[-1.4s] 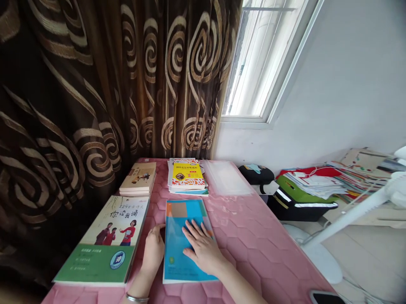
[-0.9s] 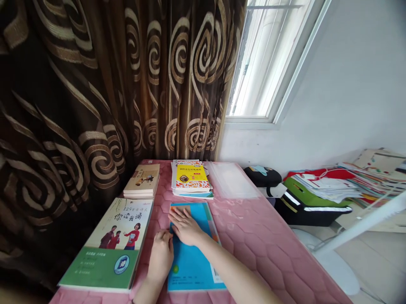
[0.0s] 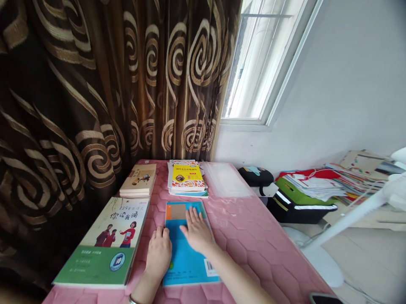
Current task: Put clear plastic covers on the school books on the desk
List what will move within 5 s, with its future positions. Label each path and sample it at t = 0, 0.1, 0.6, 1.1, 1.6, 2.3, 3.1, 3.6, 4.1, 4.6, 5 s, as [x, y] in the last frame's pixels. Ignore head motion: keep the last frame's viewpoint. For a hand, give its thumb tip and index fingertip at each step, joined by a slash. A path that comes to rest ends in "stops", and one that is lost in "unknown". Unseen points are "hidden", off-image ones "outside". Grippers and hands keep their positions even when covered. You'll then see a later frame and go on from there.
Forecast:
left hand: [166, 236]/[169, 232] [165, 236]/[169, 232] [167, 236]/[169, 232] [166, 236]/[169, 232] [166, 235]/[169, 232] [165, 236]/[166, 232] [181, 232]/[171, 237] [215, 250]/[217, 246] [214, 247]/[215, 237] [189, 216]/[183, 205] [182, 215]/[180, 203]
right hand: [180, 225]/[186, 212] [173, 244]/[175, 225] [187, 257]/[190, 234] [186, 265]/[187, 240] [183, 214]/[183, 203] [196, 257]/[195, 234] [182, 232]/[182, 220] unknown

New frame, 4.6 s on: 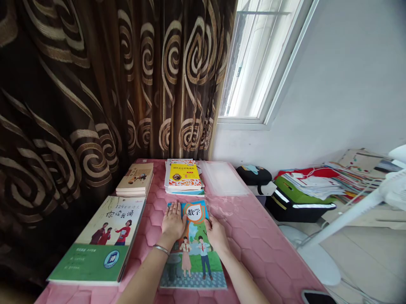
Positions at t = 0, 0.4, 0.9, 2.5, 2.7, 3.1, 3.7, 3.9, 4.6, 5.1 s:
blue math textbook in a clear plastic cover: [189, 241] [188, 241] [188, 241] [190, 241] [190, 241] [194, 229] stops
left hand: [184, 214]/[179, 204] [177, 214]/[176, 202] [178, 213]/[177, 202] [183, 275]/[175, 243] [183, 291]/[176, 243] [185, 268]/[181, 233] [188, 261]/[181, 231] [185, 250]/[185, 232] [185, 268]/[189, 251] [168, 264]/[172, 254]
right hand: [207, 219]/[203, 220] [186, 226]/[185, 212] [195, 211]/[199, 201] [212, 227]/[212, 228] [211, 229]/[212, 224] [213, 221]/[212, 214] [212, 220]/[211, 214] [212, 223]/[210, 217] [195, 267]/[191, 258] [220, 265]/[213, 258]

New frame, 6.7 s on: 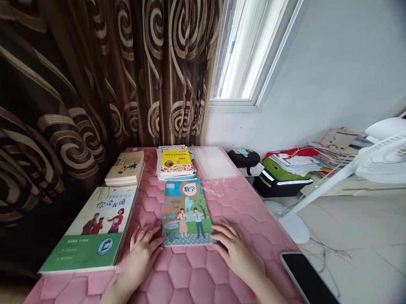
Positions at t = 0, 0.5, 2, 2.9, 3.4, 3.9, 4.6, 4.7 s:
blue math textbook in a clear plastic cover: [185, 210] [185, 210] [177, 216] [183, 220] [185, 200] stops
left hand: [157, 245]/[166, 236] [163, 246]/[170, 236] [146, 241]/[153, 233] [154, 245]/[157, 232] [157, 208]/[160, 202] [179, 223]/[183, 217] [155, 221]/[161, 218] [152, 222]/[158, 219]
right hand: [215, 242]/[208, 238] [209, 244]/[205, 239] [197, 230]/[195, 227] [211, 209]/[212, 211] [214, 206]/[213, 208] [201, 215]/[201, 213] [214, 219]/[210, 217] [216, 218]/[212, 217]

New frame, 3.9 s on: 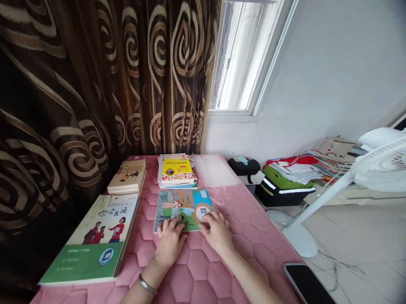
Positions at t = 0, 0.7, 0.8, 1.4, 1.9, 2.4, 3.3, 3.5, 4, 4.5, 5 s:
blue math textbook in a clear plastic cover: [185, 209] [185, 210] [185, 210] [185, 209] [185, 209] [186, 209] [186, 209] [185, 209] [186, 210] [186, 242] [181, 224]
left hand: [181, 232]/[184, 226] [156, 230]/[162, 227] [153, 231]/[160, 228] [175, 231]/[181, 228] [168, 230]/[175, 228] [151, 231]/[159, 231] [153, 231]/[162, 230] [150, 233]/[161, 230] [149, 233]/[161, 230] [152, 236]/[156, 228] [160, 216]/[164, 208]
right hand: [202, 224]/[202, 222] [216, 227]/[212, 226] [218, 227]/[213, 226] [199, 231]/[198, 227] [204, 228]/[200, 227] [221, 228]/[213, 227] [221, 228]/[214, 226] [216, 228]/[208, 223] [196, 192]/[195, 190] [212, 231]/[214, 238] [200, 221]/[200, 226]

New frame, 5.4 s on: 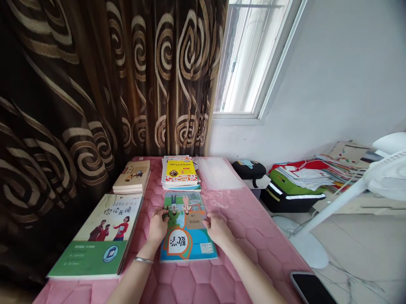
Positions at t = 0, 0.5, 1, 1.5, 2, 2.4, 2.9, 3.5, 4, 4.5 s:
left hand: [165, 218]/[169, 212] [168, 225]/[176, 223] [183, 258]/[190, 249] [160, 261]/[170, 254] [176, 259]/[183, 251] [177, 259]/[185, 251] [158, 260]/[167, 255] [177, 259]/[189, 253] [166, 261]/[171, 253] [192, 264]/[200, 253]
right hand: [207, 221]/[205, 217] [210, 229]/[205, 223] [190, 261]/[192, 247] [216, 258]/[209, 251] [202, 261]/[200, 250] [198, 259]/[195, 249] [217, 259]/[209, 249] [194, 260]/[192, 255] [212, 254]/[207, 251] [186, 200]/[184, 199]

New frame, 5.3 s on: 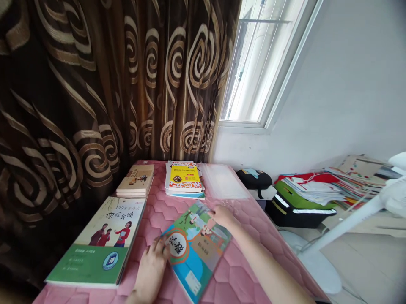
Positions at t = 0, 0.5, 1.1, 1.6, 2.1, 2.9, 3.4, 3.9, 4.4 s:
blue math textbook in a clear plastic cover: [193, 245] [195, 222] stops
left hand: [158, 254]/[170, 246] [164, 208]/[171, 203] [190, 246]/[195, 241] [178, 243]/[184, 243] [162, 242]/[168, 243] [172, 243]/[178, 245] [161, 242]/[168, 243] [186, 242]/[192, 244] [159, 242]/[167, 245]
right hand: [209, 212]/[212, 215] [224, 218]/[222, 222] [211, 236]/[209, 236] [212, 245]/[210, 246] [230, 247]/[227, 247] [216, 246]/[215, 246] [227, 247]/[226, 247] [198, 245]/[196, 244] [233, 246]/[231, 248]

